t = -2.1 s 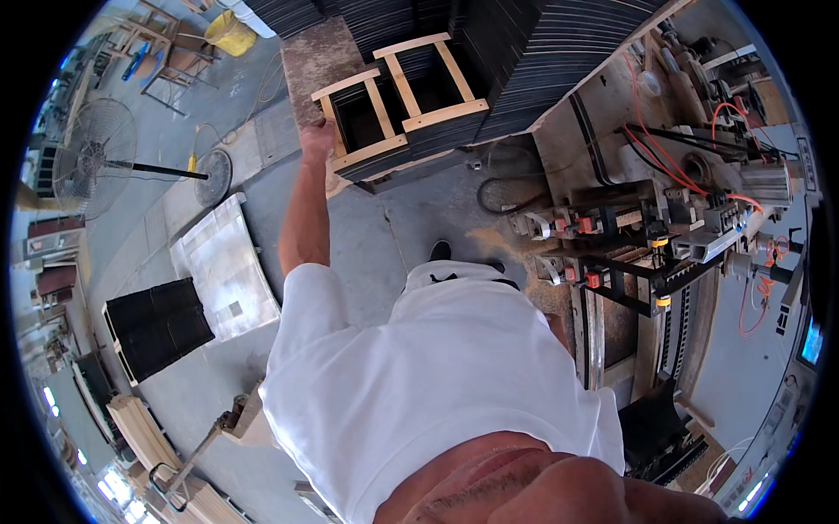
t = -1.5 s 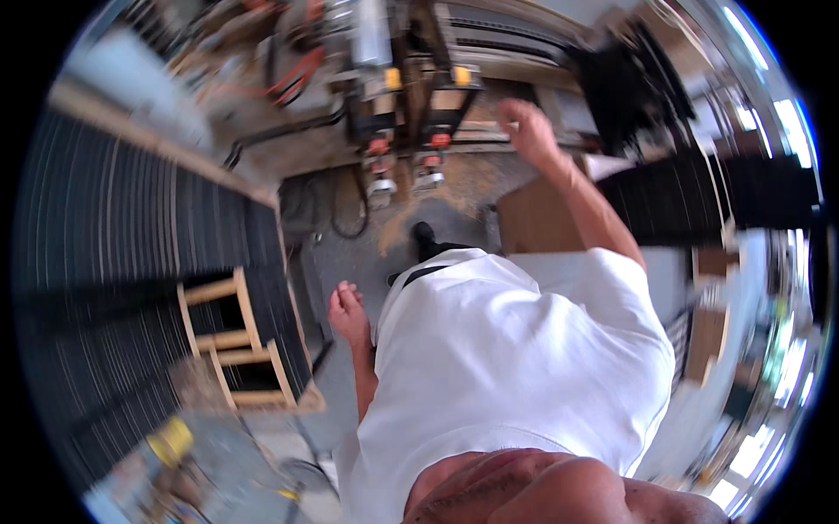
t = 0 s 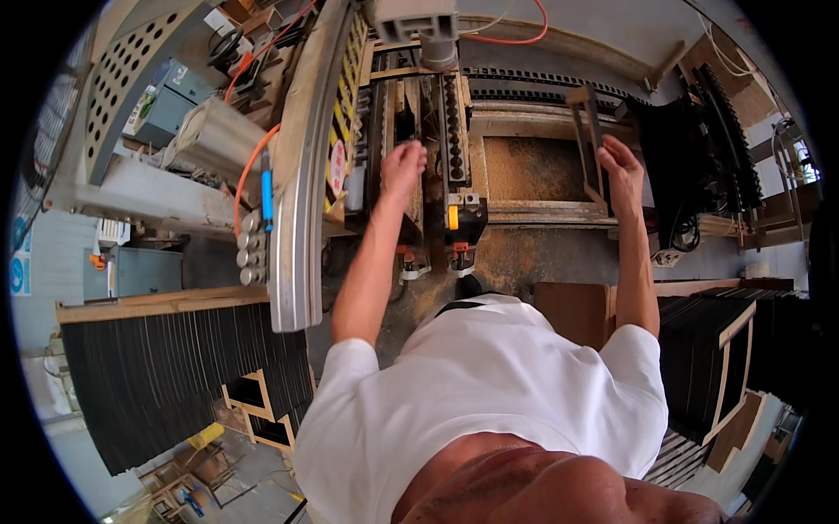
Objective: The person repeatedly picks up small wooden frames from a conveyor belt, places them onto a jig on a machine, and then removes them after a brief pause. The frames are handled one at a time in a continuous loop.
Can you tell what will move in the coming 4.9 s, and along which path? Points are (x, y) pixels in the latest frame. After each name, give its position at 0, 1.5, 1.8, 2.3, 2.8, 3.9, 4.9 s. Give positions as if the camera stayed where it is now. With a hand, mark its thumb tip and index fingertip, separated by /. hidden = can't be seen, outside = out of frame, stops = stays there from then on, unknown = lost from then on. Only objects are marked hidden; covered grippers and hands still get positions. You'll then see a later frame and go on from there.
small wooden frame: (397, 60) (385, 279) (371, 307) (368, 332) (368, 344) (277, 416) (267, 431)
small wooden frame: (589, 147) (391, 78) (392, 58) (393, 54) (389, 52) hidden (397, 63)
small wooden frame: (730, 373) (730, 373) (730, 373) hidden hidden hidden (740, 347)
left hand: (416, 144)/(421, 145) (394, 314)/(399, 312) (382, 332)/(384, 331) (380, 346)/(384, 347) (381, 358)/(385, 358) (277, 434)/(278, 434) (379, 341)/(384, 334)
right hand: (601, 152)/(603, 140) (407, 101)/(397, 97) (404, 76)/(396, 74) (401, 70)/(393, 69) (403, 68)/(398, 68) (474, 314)/(470, 307) (727, 372)/(738, 362)

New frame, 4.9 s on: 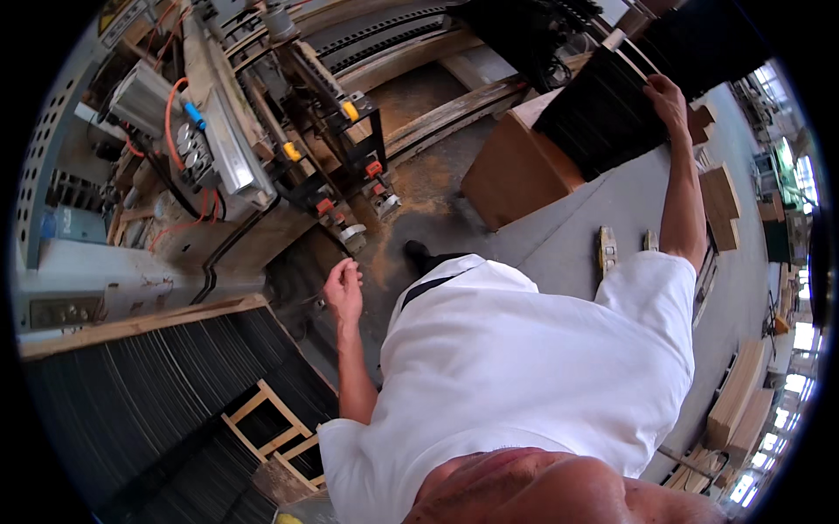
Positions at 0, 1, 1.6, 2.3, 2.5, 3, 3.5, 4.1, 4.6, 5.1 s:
small wooden frame: (254, 47) (254, 47) (266, 69) (321, 191) (313, 221) (318, 276) (337, 316) (351, 363) (350, 426) (341, 479)
small wooden frame: (638, 63) (411, 15) (351, 21) (256, 56) (251, 49) stops
left hand: (352, 264)/(352, 259) (286, 81)/(291, 86) (267, 84)/(270, 84) (340, 231)/(339, 227) (334, 256)/(332, 254) (338, 292)/(333, 295) (369, 299)/(353, 299) (377, 347)/(360, 343) (387, 413)/(366, 417) (355, 500)/(353, 497)
right hand: (647, 85)/(649, 77) (421, 15)/(419, 12) (373, 37)/(368, 33) (272, 65)/(262, 68) (263, 59)/(254, 63) (259, 58)/(252, 61) (259, 53)/(257, 53) (264, 81)/(256, 78) (379, 244)/(371, 243) (409, 231)/(405, 229)

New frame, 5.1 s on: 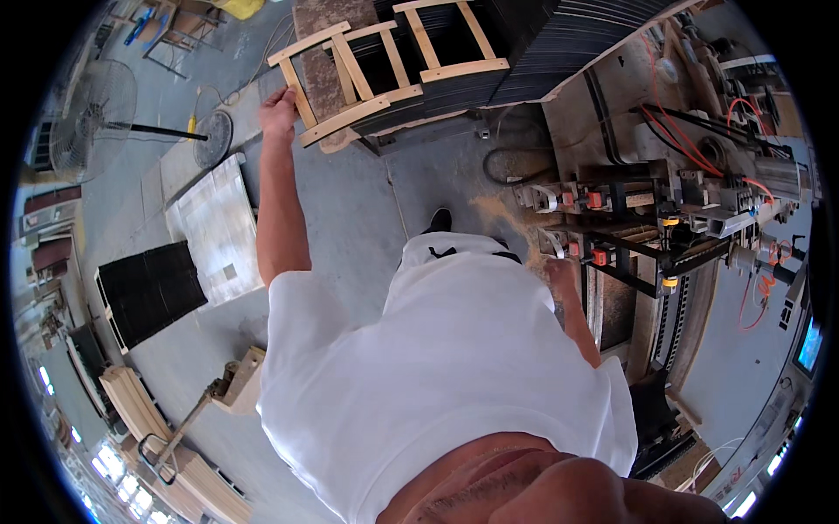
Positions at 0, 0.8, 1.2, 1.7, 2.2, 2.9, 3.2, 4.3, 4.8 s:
small wooden frame: (328, 81) (377, 62) (377, 62) (377, 62) (374, 65) (386, 64) stops
small wooden frame: (740, 237) (740, 237) (740, 237) (740, 237) (740, 237) (740, 237) (740, 237) (695, 252) (642, 236)
small wooden frame: hidden hidden (606, 515) (601, 515) (684, 431) (697, 379) (707, 361) (732, 275) (736, 232)
left hand: (294, 86)/(297, 86) (395, 84)/(394, 78) (559, 237)/(561, 234) (516, 179)/(519, 170) (402, 107)/(393, 86) (525, 179)/(525, 170) (664, 242)/(662, 238) (672, 237)/(667, 241) (607, 230)/(601, 233)
right hand: (546, 267)/(547, 263) (570, 290)/(572, 286) (629, 491)/(631, 499) (610, 510)/(613, 513) (688, 435)/(688, 437) (701, 401)/(704, 396) (707, 384)/(711, 379) (713, 269)/(717, 264) (718, 230)/(721, 219)

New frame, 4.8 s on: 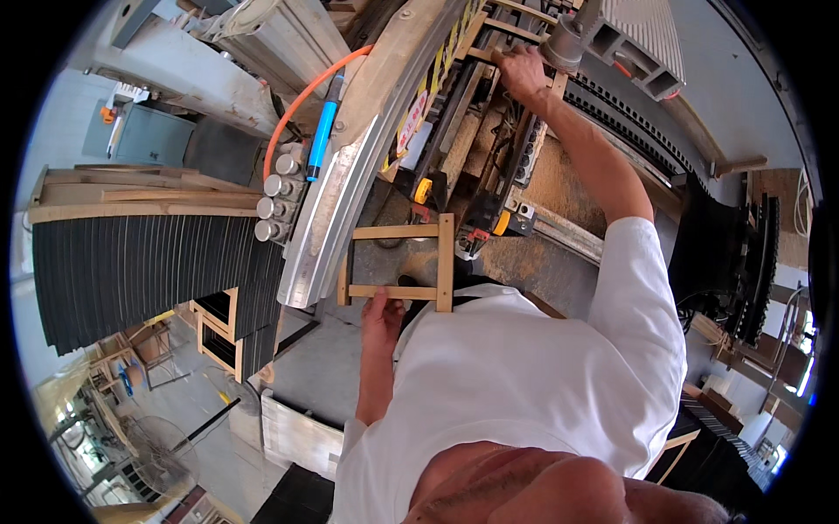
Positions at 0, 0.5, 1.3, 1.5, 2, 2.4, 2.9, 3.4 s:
small wooden frame: (397, 262) (374, 269) (359, 294) (321, 309) (223, 357) (228, 331) (216, 343) (216, 343)
small wooden frame: (513, 46) (514, 23) (512, 23) (509, 30) hidden hidden hidden (510, 60)
left hand: (381, 289)/(386, 291) (365, 291)/(371, 294) (360, 311)/(364, 311) (331, 327)/(335, 322) (219, 376)/(226, 371) (216, 347)/(218, 348) (232, 352)/(230, 348) (371, 308)/(376, 301)
right hand: (509, 69)/(497, 57) (514, 45)/(499, 36) (511, 38)/(505, 36) (508, 37)/(506, 28) (438, 238)/(436, 229) (461, 301)/(460, 294) (474, 303)/(475, 300) (661, 446)/(675, 448)

